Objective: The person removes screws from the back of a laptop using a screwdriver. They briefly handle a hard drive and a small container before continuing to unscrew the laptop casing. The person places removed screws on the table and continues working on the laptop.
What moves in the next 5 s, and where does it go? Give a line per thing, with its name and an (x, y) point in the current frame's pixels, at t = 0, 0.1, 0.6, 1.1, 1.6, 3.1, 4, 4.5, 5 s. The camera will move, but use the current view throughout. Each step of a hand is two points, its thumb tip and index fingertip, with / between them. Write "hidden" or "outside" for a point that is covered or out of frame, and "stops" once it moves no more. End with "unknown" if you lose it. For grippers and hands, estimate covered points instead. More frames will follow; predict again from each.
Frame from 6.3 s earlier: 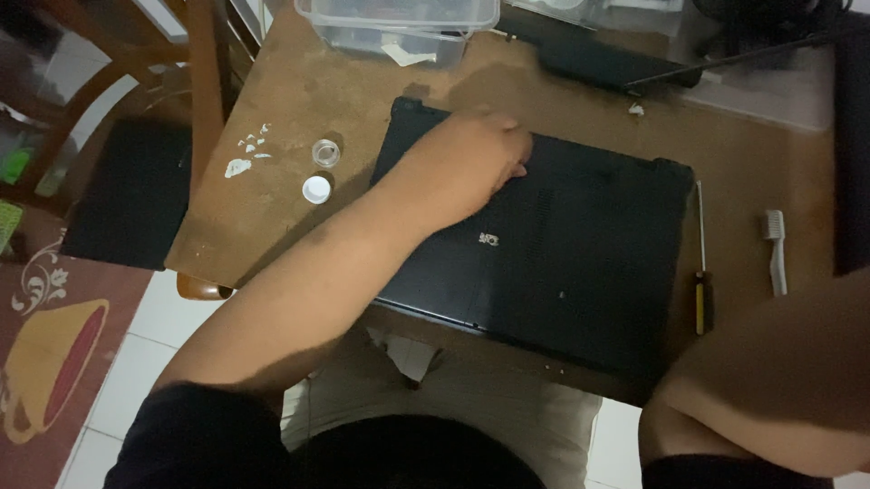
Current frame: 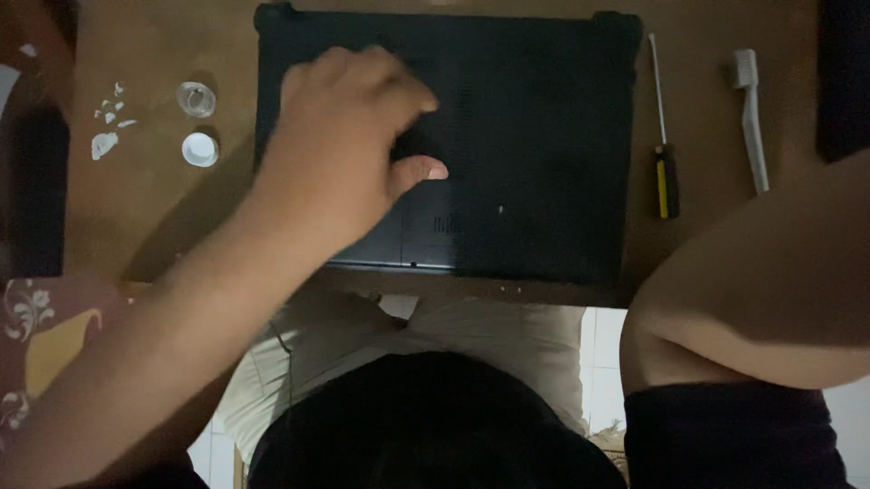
long screwdriver with red and clear handle: hidden hidden (642, 382) (718, 228) (791, 186) (776, 201) (748, 225) (778, 280) (797, 225)
left hand: (439, 171)/(434, 101) (457, 170)/(456, 115) (491, 229)/(489, 115) (486, 228)/(486, 119) (489, 232)/(488, 116) (494, 229)/(489, 115) (505, 228)/(497, 112) (505, 239)/(502, 120) (561, 280)/(617, 203)
right hand: (827, 8)/outside (792, 110)/(782, 21) (570, 480)/(550, 484) (635, 236)/(630, 236) (615, 222)/(607, 228) (601, 236)/(586, 235) (606, 251)/(602, 248) (613, 278)/(606, 278) (607, 273)/(612, 291)

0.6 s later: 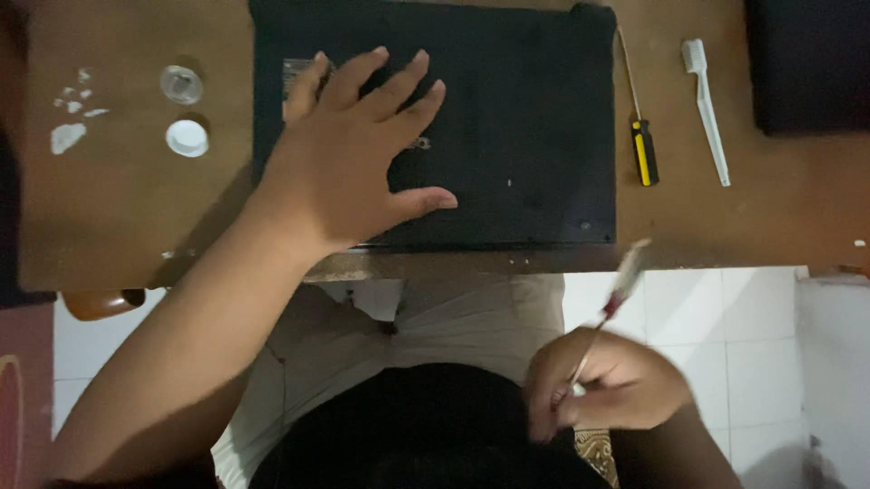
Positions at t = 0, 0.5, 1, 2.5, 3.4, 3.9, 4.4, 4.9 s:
long screwdriver with red and clear handle: (606, 315) (651, 166) (704, 121) (694, 134) (674, 162) (702, 213) (713, 152) (622, 131)
left hand: (452, 199)/(439, 89) (447, 198)/(437, 92) (450, 202)/(438, 89) (456, 197)/(440, 86) (466, 194)/(447, 84) (467, 204)/(453, 91) (527, 224)/(569, 144) (548, 216)/(553, 220)
right hand: (556, 415)/(537, 428) (585, 182)/(579, 187) (565, 173)/(558, 183) (555, 188)/(541, 191) (559, 206)/(555, 205) (566, 237)/(561, 238) (561, 230)/(567, 247) (624, 211)/(612, 194)

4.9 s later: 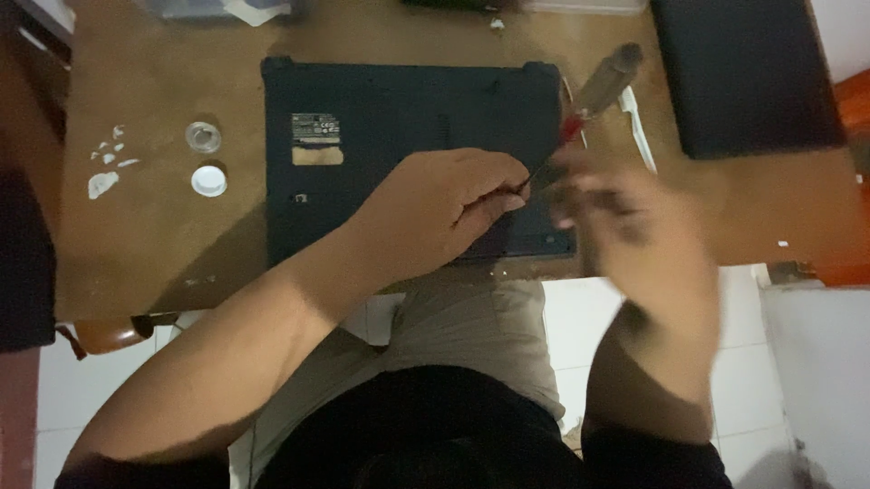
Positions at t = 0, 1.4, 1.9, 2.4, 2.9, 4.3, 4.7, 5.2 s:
long screwdriver with red and clear handle: (567, 133) (613, 162) (603, 148) (600, 158) (626, 161) (638, 164) (648, 137) (639, 158)
left hand: (515, 198)/(519, 204) (508, 231)/(489, 230) (492, 222)/(504, 217) (493, 222)/(499, 220) (501, 221)/(507, 219) (513, 220)/(524, 182) (465, 199)/(486, 164) (466, 204)/(496, 187)
right hand: (578, 199)/(567, 186) (649, 118)/(694, 121) (719, 89)/(669, 74) (680, 129)/(666, 112) (649, 132)/(636, 116) (517, 215)/(513, 216) (527, 205)/(524, 201) (515, 214)/(530, 206)

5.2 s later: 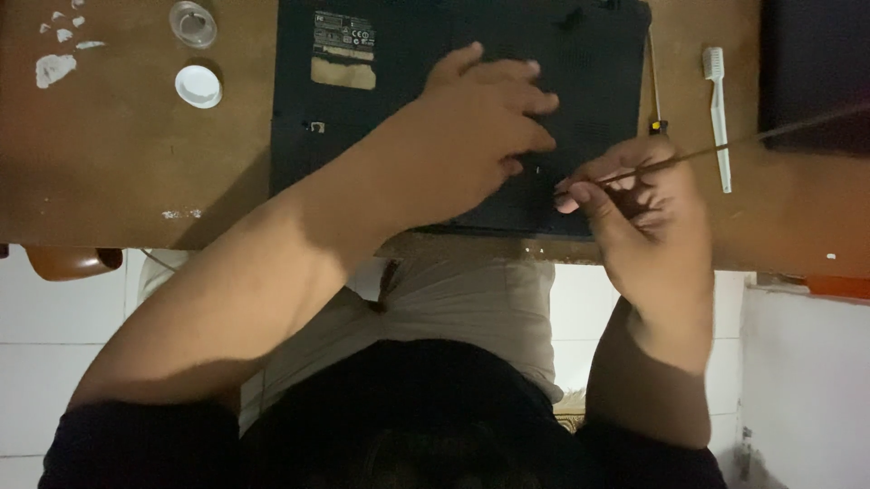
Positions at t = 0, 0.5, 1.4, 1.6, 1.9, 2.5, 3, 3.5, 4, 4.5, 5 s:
long screwdriver with red and clear handle: (754, 137) (784, 161) (837, 183) (785, 183) (756, 184) (753, 190) (738, 189) (748, 190) (794, 140) (824, 125) (852, 105)
left hand: (512, 163)/(550, 147) (531, 203)/(536, 211) (537, 187)/(545, 184) (533, 197)/(544, 186) (536, 191)/(547, 193) (527, 195)/(532, 205) outside/(151, 6) (180, 22)/(180, 29) (383, 123)/(388, 95) (409, 56)/(435, 114) (414, 43)/(433, 101)
right hand: (576, 183)/(600, 177) (623, 173)/(654, 152) (715, 174)/(735, 167) (713, 171)/(731, 167) (707, 173)/(726, 176) (709, 179)/(720, 182) (702, 183)/(719, 183) (703, 184)/(720, 180) (710, 168)/(704, 173) (706, 167)/(699, 171) (707, 168)/(697, 166)

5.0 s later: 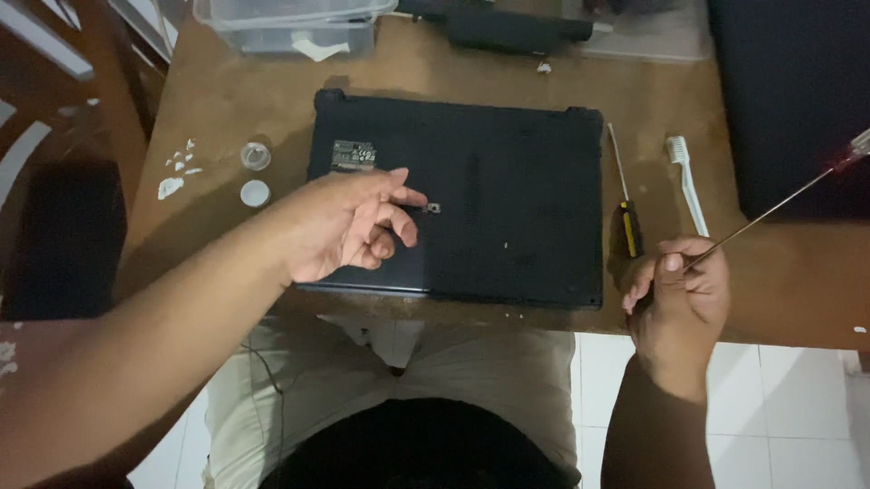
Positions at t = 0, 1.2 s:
long screwdriver with red and clear handle: (788, 200) (765, 215)
left hand: (404, 172)/(428, 206) (448, 184)/(411, 205)

